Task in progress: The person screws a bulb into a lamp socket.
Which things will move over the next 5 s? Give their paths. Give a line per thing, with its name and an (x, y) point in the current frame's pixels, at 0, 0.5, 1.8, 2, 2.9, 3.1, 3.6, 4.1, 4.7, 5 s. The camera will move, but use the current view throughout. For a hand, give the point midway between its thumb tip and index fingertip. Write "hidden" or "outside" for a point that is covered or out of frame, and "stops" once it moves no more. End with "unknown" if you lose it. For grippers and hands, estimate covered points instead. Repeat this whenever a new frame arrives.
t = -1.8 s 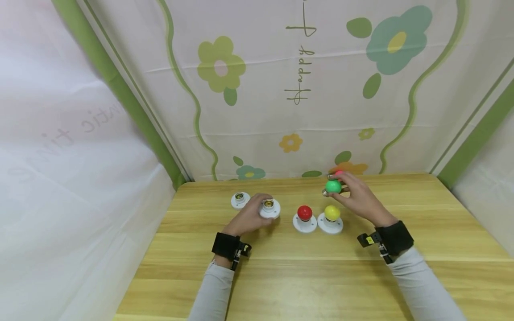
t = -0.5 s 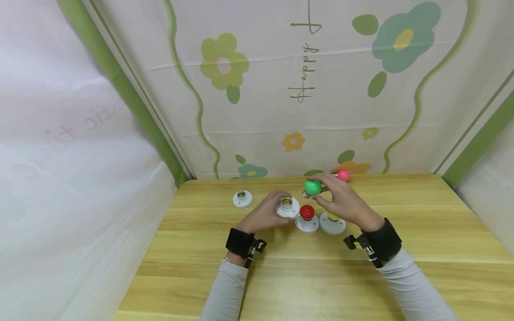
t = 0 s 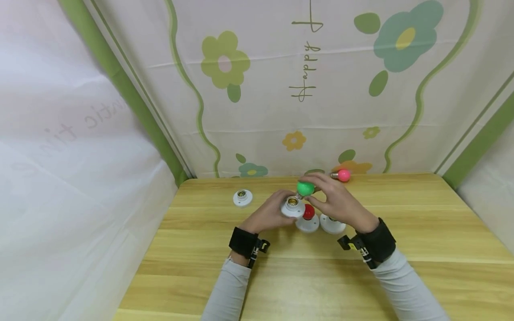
green light bulb: (305, 188) (300, 193) stops
right hand: (303, 191) (300, 195) (298, 199) (297, 199) (297, 201) (297, 200) (298, 198) (298, 199) (298, 198) (299, 195)

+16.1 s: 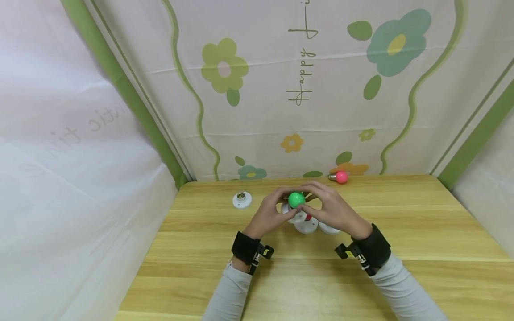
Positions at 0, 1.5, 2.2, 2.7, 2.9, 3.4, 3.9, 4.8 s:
green light bulb: (296, 200) (279, 208) (280, 211) stops
white lamp socket: (292, 213) (280, 220) stops
left hand: (300, 203) (282, 210) (282, 213) (282, 211) (281, 207) (273, 198) (259, 195) (247, 196)
right hand: (299, 202) (308, 197) (307, 199) (309, 198) (312, 196) (324, 191) (343, 180) (341, 178)

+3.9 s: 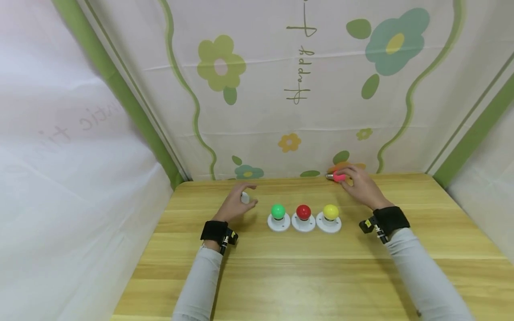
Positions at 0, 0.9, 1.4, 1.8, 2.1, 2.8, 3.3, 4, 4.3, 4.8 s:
pink light bulb: (339, 177) (337, 177) (338, 180) (339, 182) (340, 183) (341, 182) (335, 180) (320, 182) (317, 183) (310, 185)
white lamp socket: (243, 197) (241, 198) (241, 198) (241, 198) (242, 199) (246, 198) (251, 195) (263, 194) (271, 196) (281, 199)
left hand: (257, 195) (245, 196) (243, 198) (243, 200) (244, 201) (247, 200) (254, 197) (267, 195) (275, 198) (286, 200)
right hand: (341, 179) (339, 177) (338, 180) (341, 180) (340, 181) (341, 181) (333, 180) (320, 183) (317, 184) (309, 187)

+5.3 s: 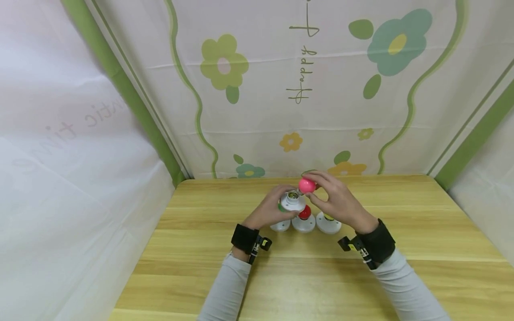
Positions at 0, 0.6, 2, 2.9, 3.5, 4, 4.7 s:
left hand: (300, 203) (310, 201) (311, 205) stops
right hand: (306, 188) (305, 189) (305, 193) (305, 196) stops

